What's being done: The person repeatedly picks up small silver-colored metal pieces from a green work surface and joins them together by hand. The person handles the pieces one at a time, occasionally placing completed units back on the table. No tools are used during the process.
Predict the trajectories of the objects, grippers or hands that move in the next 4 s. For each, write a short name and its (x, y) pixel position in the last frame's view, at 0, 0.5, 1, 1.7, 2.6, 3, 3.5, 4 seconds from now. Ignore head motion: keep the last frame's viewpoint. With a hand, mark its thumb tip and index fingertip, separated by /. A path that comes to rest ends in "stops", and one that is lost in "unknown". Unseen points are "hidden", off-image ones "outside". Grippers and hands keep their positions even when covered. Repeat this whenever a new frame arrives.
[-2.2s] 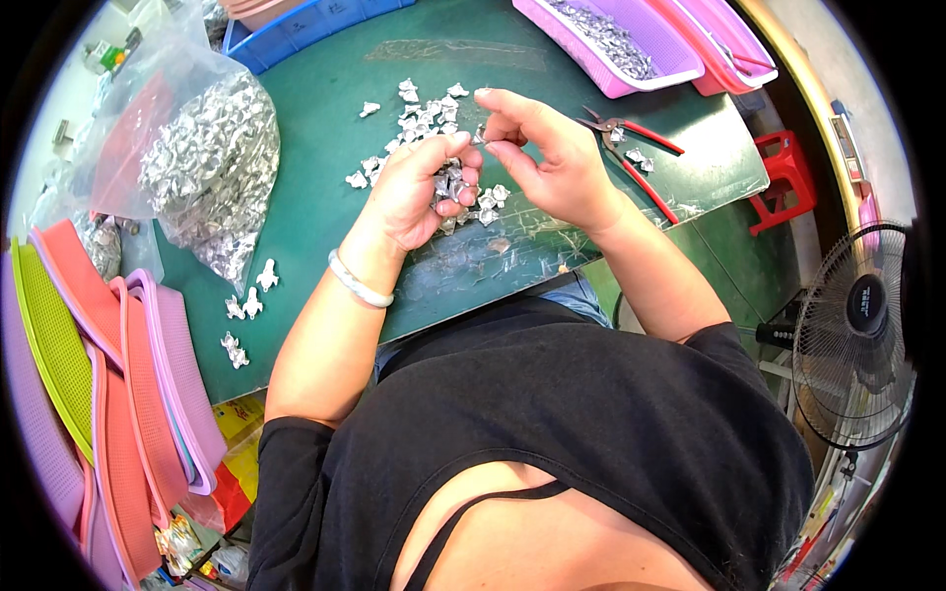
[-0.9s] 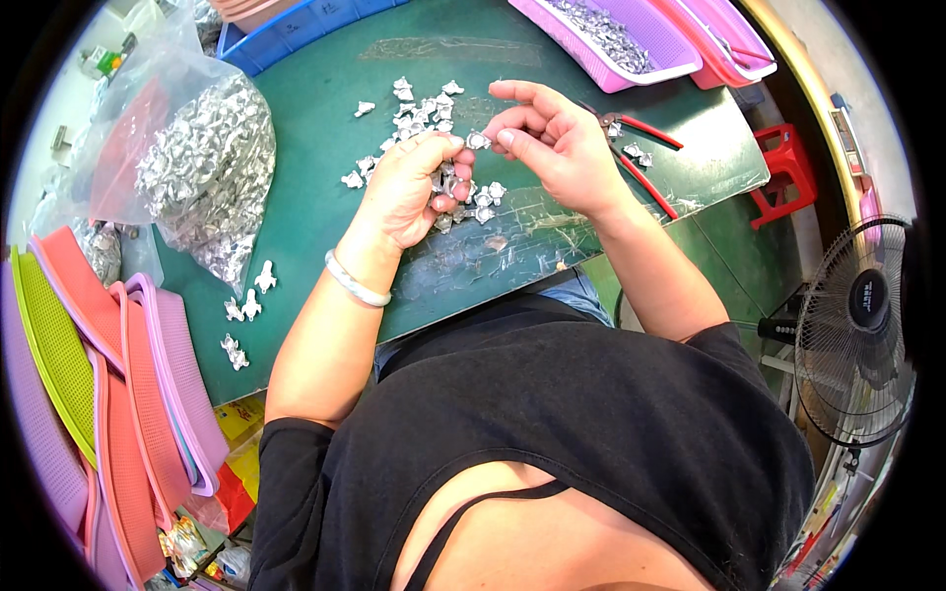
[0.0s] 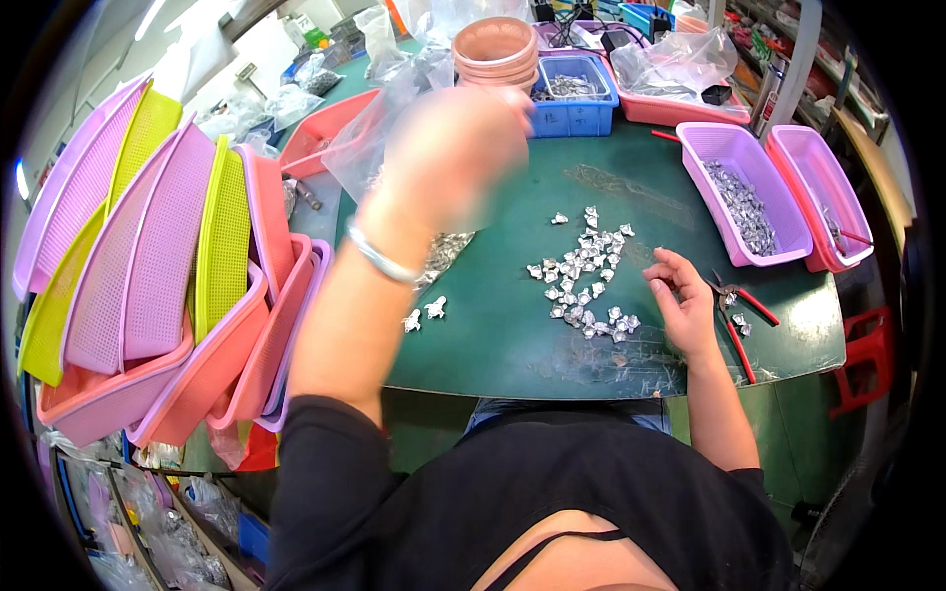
small silver metal piece: (627, 230) (627, 230) (627, 230) (636, 238) (602, 249) (590, 254) (586, 252) (571, 261)
left hand: (512, 101)/(517, 107) (395, 62)/(389, 73) (558, 220)/(561, 223) (565, 245)/(570, 249) (580, 253)/(588, 259) (577, 252)/(583, 268) (572, 249)/(578, 263) (567, 248)/(581, 251)
right hand: (655, 285)/(657, 253) (649, 282)/(649, 255) (637, 223)/(618, 199) (647, 241)/(637, 232) (610, 257)/(601, 211) (595, 264)/(589, 216) (627, 249)/(609, 219) (627, 246)/(612, 205)

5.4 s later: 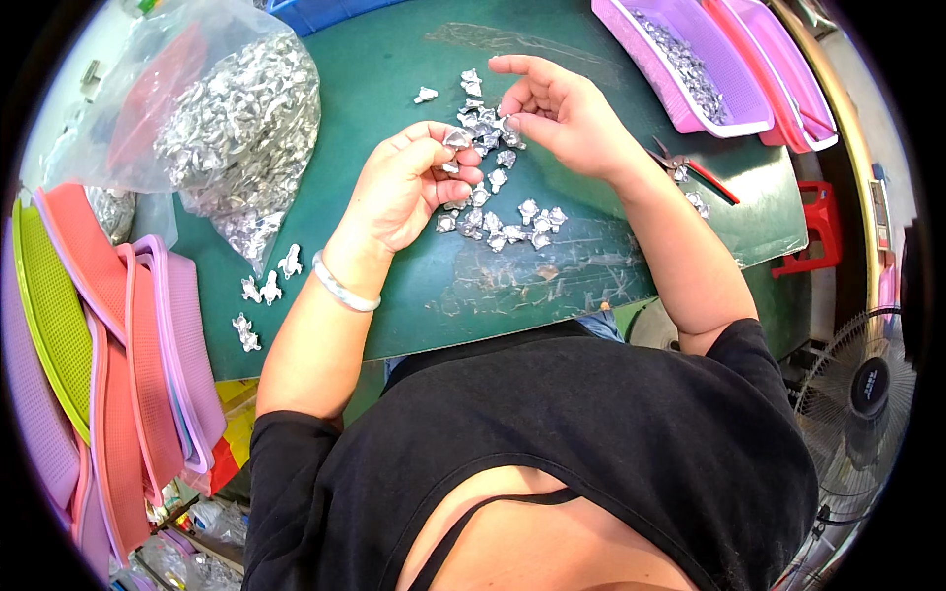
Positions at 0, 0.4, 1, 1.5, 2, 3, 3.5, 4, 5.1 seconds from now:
small silver metal piece: (506, 126) (486, 139) (471, 136) (453, 155) hidden hidden hidden hidden hidden
small silver metal piece: (506, 158) (506, 158) (506, 158) (505, 160) (495, 156) (496, 141) (491, 138) (483, 141) (430, 149)
handful of silver metal pieces: hidden (450, 177) (440, 173) (434, 172) (432, 160) (435, 161) (433, 159) (429, 159) (419, 162)
left hand: (450, 144)/(465, 140) (462, 137)/(474, 149) (454, 134)/(462, 153) (438, 133)/(448, 139) (480, 152)/(482, 140) (479, 153)/(487, 138) (477, 151)/(482, 138) (471, 144)/(475, 148) (419, 128)/(426, 129)
right hand: (514, 120)/(495, 72) (498, 133)/(477, 76) (519, 159)/(478, 106) (514, 162)/(472, 118) (506, 154)/(469, 83) (499, 144)/(479, 73) (499, 139)/(479, 65) (501, 132)/(482, 62) (517, 176)/(460, 126)

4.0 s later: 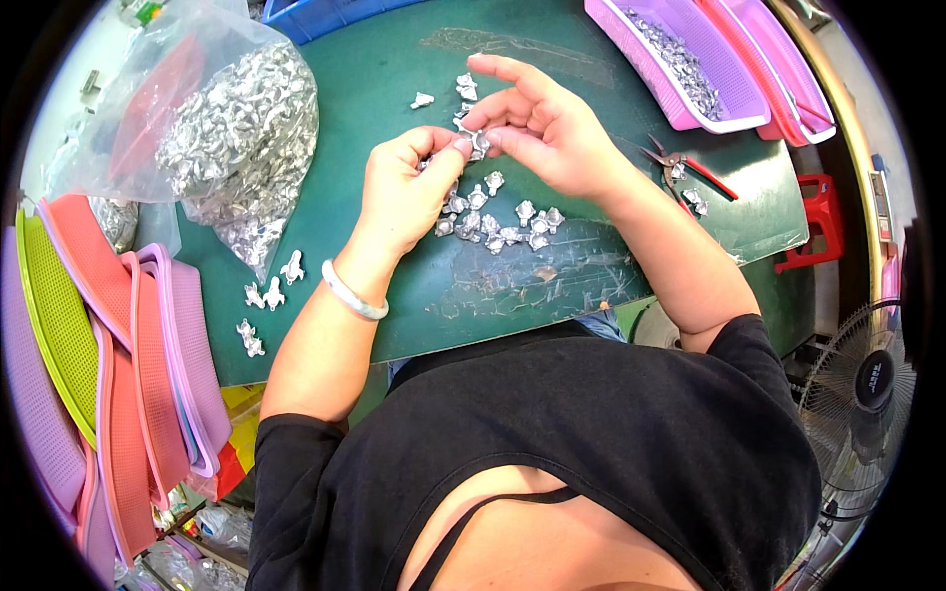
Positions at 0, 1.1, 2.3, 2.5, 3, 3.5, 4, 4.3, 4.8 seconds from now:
small silver metal piece: (477, 145) (426, 154) hidden hidden hidden hidden hidden hidden hidden
small silver metal piece: (494, 182) (494, 182) (488, 158) hidden hidden hidden hidden hidden hidden
small silver metal piece: hidden hidden hidden hidden (495, 131) (483, 127) (478, 133) stops
handful of silver metal pieces: (426, 164) (416, 168) (435, 180) (435, 180) (433, 167) (448, 180) (446, 178) (444, 180) (438, 175)
left hand: (466, 148)/(471, 152) (415, 133)/(422, 134) (450, 140)/(455, 160) (450, 142)/(454, 160) (424, 143)/(442, 137) (463, 141)/(473, 147) (460, 139)/(467, 155) (455, 137)/(463, 157) (443, 133)/(456, 148)
right hand: (496, 136)/(474, 66) (514, 178)/(455, 130) (507, 154)/(464, 101) (508, 152)/(465, 102) (502, 121)/(490, 71) (499, 114)/(490, 77) (494, 123)/(482, 90) (493, 124)/(479, 93) (489, 137)/(474, 94)

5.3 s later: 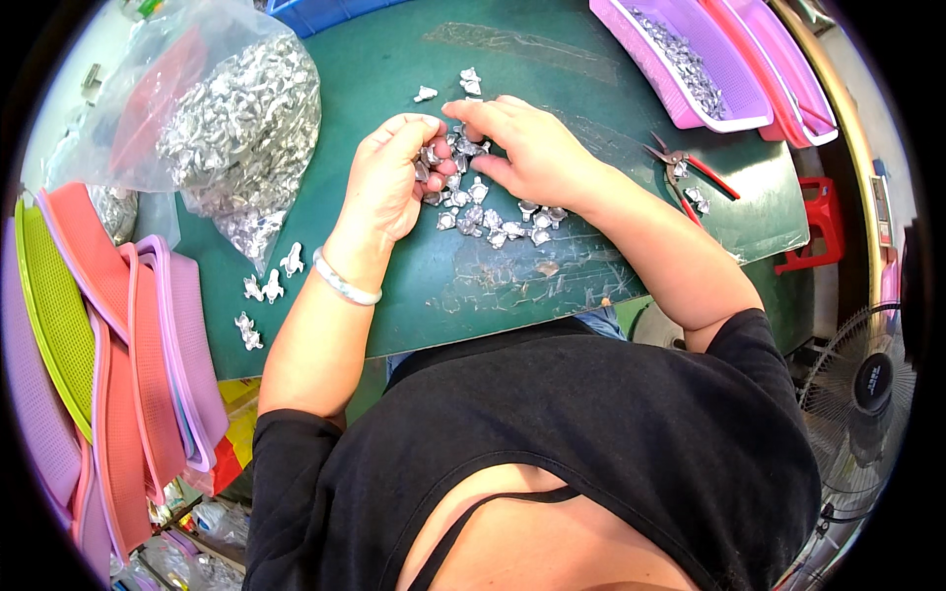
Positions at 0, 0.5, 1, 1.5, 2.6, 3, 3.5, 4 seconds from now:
small silver metal piece: hidden hidden hidden hidden (500, 115) (502, 119) (474, 122) (462, 123)
handful of silver metal pieces: (424, 163) (439, 160) (427, 163) (442, 177) (434, 173) (427, 155) (441, 172) (437, 170)
left hand: (428, 121)/(439, 129) (434, 108)/(460, 127) (431, 129)/(447, 121) (455, 131)/(468, 147) (443, 128)/(454, 144) (409, 119)/(440, 116) (453, 126)/(465, 137) (448, 123)/(461, 139)
right hand: (482, 154)/(455, 110) (474, 138)/(462, 90) (493, 144)/(473, 100) (492, 135)/(471, 78) (521, 129)/(500, 86) (509, 121)/(485, 80) (487, 134)/(470, 74) (525, 144)/(489, 85)

